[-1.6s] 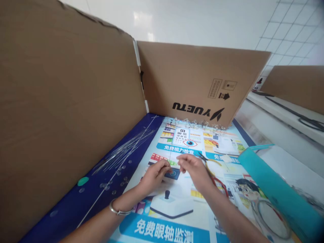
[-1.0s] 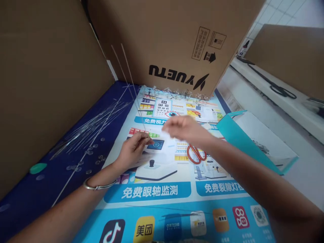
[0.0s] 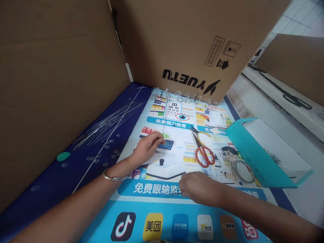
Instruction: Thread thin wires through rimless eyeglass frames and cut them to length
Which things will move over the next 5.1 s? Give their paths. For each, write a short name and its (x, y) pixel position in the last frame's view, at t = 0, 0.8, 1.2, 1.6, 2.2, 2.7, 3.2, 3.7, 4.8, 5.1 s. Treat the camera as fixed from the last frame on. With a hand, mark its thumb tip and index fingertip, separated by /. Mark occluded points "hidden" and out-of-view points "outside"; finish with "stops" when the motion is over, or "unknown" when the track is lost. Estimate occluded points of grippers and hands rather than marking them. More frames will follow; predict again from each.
long thin wire strands: (166, 113) (165, 117) (164, 115) (165, 114) (165, 115) (165, 115) (166, 117) (167, 116) (177, 140) (179, 140)
bunch of short wires: (171, 194) (184, 184) (183, 196) (181, 196) (182, 198) (174, 204) (175, 205) (166, 208) (178, 205) (177, 205)
left hand: (162, 140)/(164, 142) (161, 139)/(164, 141) (161, 139)/(164, 142) (161, 140)/(164, 142) (162, 140)/(164, 142) (162, 139)/(164, 142) (162, 140)/(165, 142) (162, 140)/(164, 142) (154, 146)/(157, 145) (152, 146)/(155, 145)
right hand: (183, 195)/(187, 194) (203, 188)/(199, 190) (204, 195)/(201, 197) (203, 200)/(201, 203) (197, 198)/(192, 193) (193, 199)/(191, 199) (192, 196)/(191, 198) (186, 204)/(184, 204) (193, 190)/(192, 192) (196, 201)/(194, 204)

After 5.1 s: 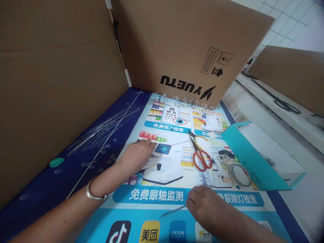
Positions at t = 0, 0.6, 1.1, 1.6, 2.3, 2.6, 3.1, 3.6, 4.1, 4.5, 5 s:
short thin wire piece: hidden hidden hidden (176, 177) (174, 165) (172, 164) (174, 159) stops
left hand: (149, 150)/(153, 149) (154, 154)/(154, 156) (177, 203)/(171, 208) (166, 174)/(167, 178) (162, 167)/(164, 170) (159, 165)/(163, 167) (172, 160)/(170, 162) (174, 157)/(170, 161) (175, 159)/(170, 162) stops
right hand: (194, 206)/(192, 209) (195, 211)/(195, 214) (194, 206)/(194, 207) (183, 177)/(186, 183) (184, 169)/(181, 171) (182, 165)/(180, 169) (177, 157)/(176, 160) stops

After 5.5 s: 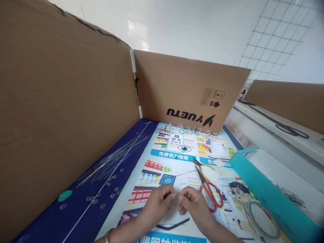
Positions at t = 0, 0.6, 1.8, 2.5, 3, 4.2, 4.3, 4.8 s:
left hand: (175, 195)/(174, 201) (175, 198)/(178, 205) (178, 197)/(175, 201) (174, 199)/(175, 203) (173, 200)/(174, 204) outside outside outside
right hand: (179, 196)/(180, 200) (180, 193)/(179, 198) (181, 197)/(180, 193) outside outside outside outside (226, 237)/(226, 237)

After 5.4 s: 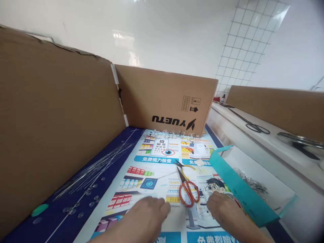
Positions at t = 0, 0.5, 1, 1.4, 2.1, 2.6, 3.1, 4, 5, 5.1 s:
long thin wire strands: (164, 176) (164, 176) (164, 174) (158, 168) (162, 162) (150, 151) (159, 161) (161, 157) (158, 160) (158, 160)
left hand: (155, 214)/(161, 215) (145, 179)/(150, 179) (148, 177)/(150, 178) (137, 173)/(142, 173) (149, 166)/(153, 164) (149, 167)/(153, 167) (153, 173)/(157, 172) (157, 175)/(160, 174) (154, 177)/(157, 180) (154, 177)/(157, 180)
right hand: (213, 207)/(212, 213) (219, 182)/(218, 185) (211, 182)/(211, 185) (196, 183)/(195, 187) (156, 173)/(157, 175) (152, 175)/(152, 177) (152, 177)/(149, 182) (153, 180)/(151, 183) (155, 182)/(155, 184) (155, 182)/(155, 185)

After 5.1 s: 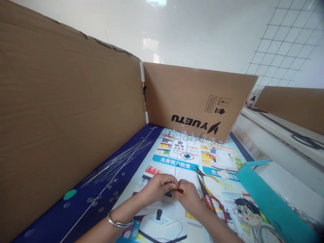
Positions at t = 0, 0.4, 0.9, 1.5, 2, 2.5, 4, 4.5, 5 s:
red-handled scissors: (211, 201) (211, 201) (211, 201) (211, 201) (211, 201) (211, 201) (200, 195) (198, 203) (198, 203)
long thin wire strands: (178, 165) (178, 166) (193, 157) (192, 160) (191, 158) (189, 156) (194, 162) (202, 178) (203, 178)
left hand: (175, 185)/(178, 190) (176, 184)/(177, 190) (182, 200)/(183, 202) (180, 191)/(180, 196) (182, 191)/(182, 194) (177, 177)/(175, 180) (181, 179)/(182, 182) (186, 191)/(188, 192) (185, 193)/(188, 194)
right hand: (175, 191)/(175, 194) (180, 188)/(177, 192) (185, 189)/(179, 183) (181, 184)/(180, 190) (180, 183)/(179, 189) (212, 194)/(215, 196) (194, 200)/(194, 198) (192, 209)/(192, 204) (190, 210)/(192, 204)

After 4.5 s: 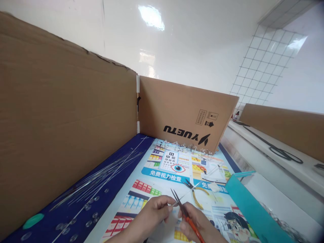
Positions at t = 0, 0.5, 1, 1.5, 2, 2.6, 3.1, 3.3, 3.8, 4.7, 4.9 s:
red-handled scissors: (187, 217) (187, 218) (187, 220) (182, 220) (182, 220) (186, 239) (192, 235) (195, 234) (200, 231) stops
long thin wire strands: (191, 190) (192, 191) (189, 192) (182, 193) (182, 199) (182, 199) (182, 199) (182, 199) (179, 199) (192, 179) (210, 179)
left hand: (175, 207)/(178, 208) (174, 208)/(178, 210) (172, 211)/(175, 213) (167, 212)/(171, 215) (168, 210)/(171, 214) (161, 183)/(160, 187) (148, 175)/(148, 174) (149, 176)/(150, 175) (161, 186)/(162, 189) (156, 181)/(158, 178) (161, 185)/(163, 184)
right hand: (181, 226)/(181, 220) (179, 227)/(182, 221) (182, 234)/(180, 228) (182, 234)/(184, 224) (181, 234)/(183, 227) outside/(192, 237) (197, 222)/(193, 218) (189, 205)/(182, 194) (187, 198)/(184, 197) (196, 188)/(193, 186) (210, 184)/(212, 183)

